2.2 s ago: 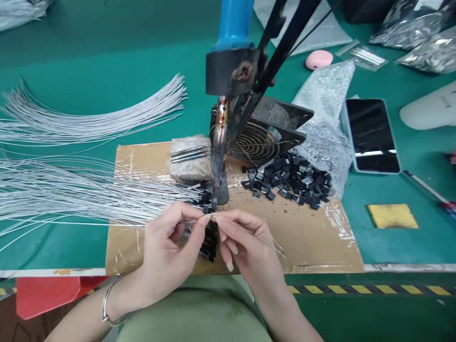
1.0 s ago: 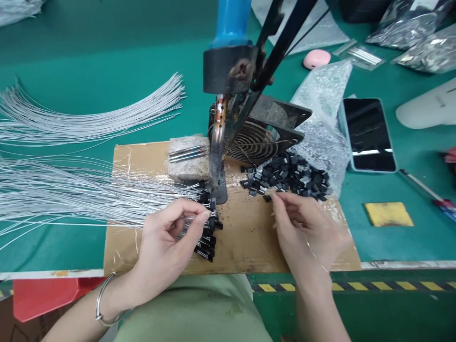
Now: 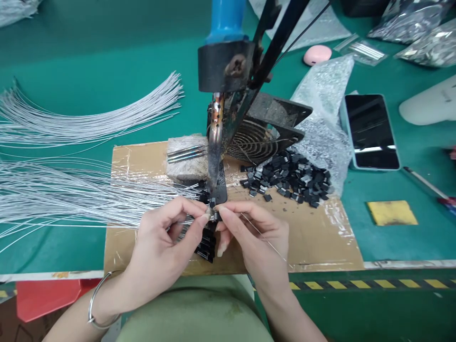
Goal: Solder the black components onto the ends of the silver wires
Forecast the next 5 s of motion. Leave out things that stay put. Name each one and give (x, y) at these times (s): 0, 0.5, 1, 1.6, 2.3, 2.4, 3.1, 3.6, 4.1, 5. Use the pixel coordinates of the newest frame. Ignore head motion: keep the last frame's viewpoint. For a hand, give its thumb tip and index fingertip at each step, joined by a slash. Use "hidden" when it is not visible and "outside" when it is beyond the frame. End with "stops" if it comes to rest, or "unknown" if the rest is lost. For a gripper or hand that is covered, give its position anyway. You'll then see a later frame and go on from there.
thin solder wire: (266, 240) (268, 243) (262, 235) (255, 237) (257, 234) (257, 234) (258, 236) (257, 236) (257, 238) (258, 242)
small black component: (214, 216) (214, 217) (211, 208) (212, 199) stops
left hand: (205, 218)/(207, 227) (207, 217)/(210, 227) (205, 209)/(206, 219) (206, 201)/(204, 207) (206, 195)/(203, 202) stops
right hand: (220, 209)/(218, 211) (218, 210)/(216, 213) (256, 212)/(242, 192) (227, 211)/(233, 225) (228, 205)/(233, 221) (229, 206)/(234, 222) (231, 205)/(235, 223) (228, 205)/(233, 222) (228, 205)/(233, 221) (225, 209)/(231, 221)

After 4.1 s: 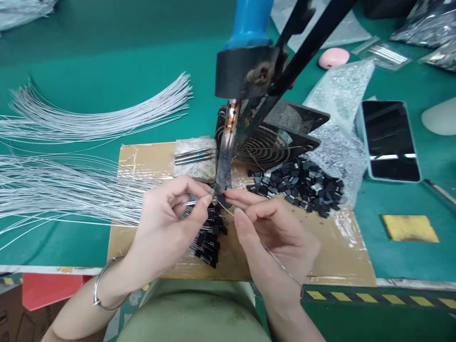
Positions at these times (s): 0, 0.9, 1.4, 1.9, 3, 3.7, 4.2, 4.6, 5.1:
thin solder wire: (265, 248) (266, 251) (265, 251) (263, 251) (253, 254) (249, 259) stops
right hand: (235, 211)/(240, 228) (232, 215)/(238, 228) (231, 214)/(237, 229) (232, 215)/(235, 228) (226, 219)/(229, 228) (223, 218)/(224, 223) (223, 217)/(224, 220) (223, 217)/(224, 221) (227, 213)/(226, 220)

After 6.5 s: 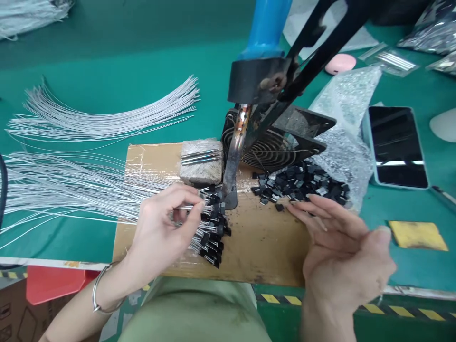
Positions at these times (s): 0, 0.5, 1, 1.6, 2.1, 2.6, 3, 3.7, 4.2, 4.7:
thin solder wire: (324, 230) hidden hidden hidden (264, 251) (262, 260) (292, 246) (267, 257) stops
small set of silver wires: hidden hidden (106, 130) (96, 180) (125, 221) (124, 225) (128, 226) stops
left hand: (200, 205)/(203, 213) (147, 140)/(154, 139) (138, 120)/(143, 117) (137, 187)/(130, 194) (167, 222)/(162, 236) (188, 231)/(193, 221) (212, 222)/(203, 242) (213, 222)/(207, 239) (212, 222)/(209, 236) (208, 223)/(209, 237)
right hand: (393, 228)/(316, 203) (369, 219)/(302, 209) (352, 215)/(300, 214) (318, 218)/(289, 224) (221, 231)/(226, 247) (223, 235)/(224, 252) (262, 220)/(257, 234) (228, 225)/(218, 223) (222, 226)/(216, 224) (223, 226)/(217, 225)

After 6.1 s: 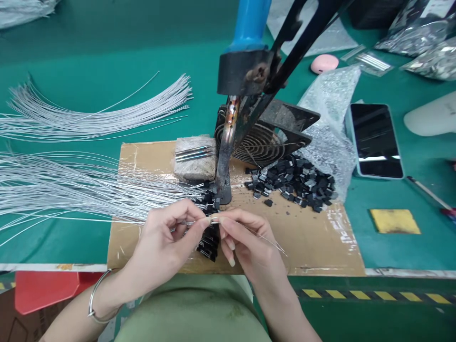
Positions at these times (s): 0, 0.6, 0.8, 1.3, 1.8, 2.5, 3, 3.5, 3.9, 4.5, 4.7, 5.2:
thin solder wire: (262, 237) (262, 244) (260, 246) (259, 240) (262, 242) (263, 238) (262, 237) (267, 246) (302, 252) (311, 248) (300, 244) (272, 241)
small black component: hidden hidden hidden hidden hidden hidden hidden hidden (269, 202) (270, 209) (256, 210) (223, 214)
left hand: (207, 219)/(204, 233) (207, 216)/(206, 230) (209, 216)/(207, 231) (208, 214)/(205, 228) (204, 219)/(206, 230) (204, 218)/(206, 228) (204, 216)/(208, 227) (206, 211)/(209, 221) (205, 211)/(209, 214) (206, 212)/(207, 220) stops
right hand: (223, 219)/(216, 222) (221, 217)/(215, 217) (223, 218)/(217, 215) (224, 217)/(214, 214) (220, 220)/(217, 221) (221, 218)/(215, 222) (222, 216)/(216, 219) (238, 214)/(221, 213) (268, 200)/(271, 201) (275, 198)/(270, 207) (259, 199)/(255, 205) (229, 210)/(226, 206)

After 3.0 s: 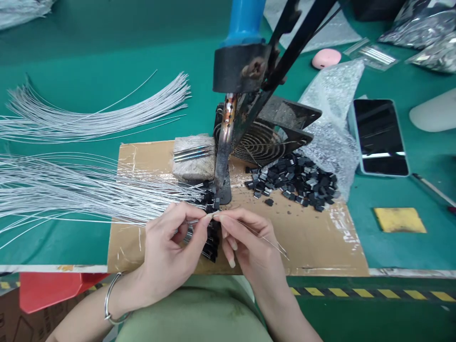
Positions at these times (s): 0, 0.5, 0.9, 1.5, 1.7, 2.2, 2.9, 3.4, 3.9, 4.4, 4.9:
thin solder wire: (262, 238) (267, 247) (304, 252) (312, 248) (301, 245) (272, 242) (268, 245) (265, 237) (266, 249) (262, 242) (264, 241)
small black component: hidden hidden (270, 201) (271, 208) (256, 210) (222, 214) (218, 216) (217, 211) (219, 203) (218, 195) (219, 193)
left hand: (204, 217)/(207, 228) (205, 212)/(208, 222) (204, 212)/(209, 215) (205, 212)/(206, 221) (204, 211)/(205, 219) (207, 212)/(207, 219) (213, 215)/(212, 225) (211, 210)/(212, 219) (212, 204)/(211, 210) (211, 196)/(208, 200) (212, 192)/(210, 198)
right hand: (222, 217)/(216, 220) (238, 214)/(221, 213) (268, 200)/(272, 201) (276, 198)/(271, 206) (259, 199)/(256, 205) (228, 211)/(225, 207) (223, 212)/(219, 210) (258, 214)/(245, 189) (240, 218)/(243, 230) (234, 209)/(240, 224) (236, 206)/(242, 222)

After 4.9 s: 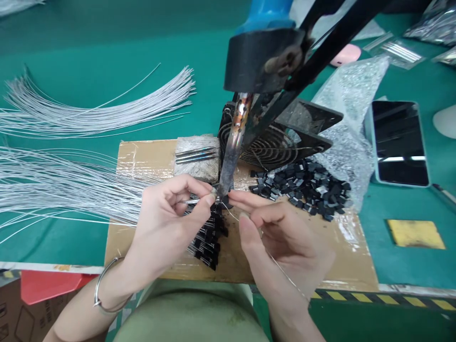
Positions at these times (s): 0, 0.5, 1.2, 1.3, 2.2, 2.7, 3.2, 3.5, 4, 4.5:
right hand: (240, 215)/(247, 233) (239, 217)/(246, 235) (236, 219)/(241, 234) (237, 218)/(242, 235) (234, 219)/(240, 232) (237, 216)/(239, 232) (233, 218)/(235, 230) stops

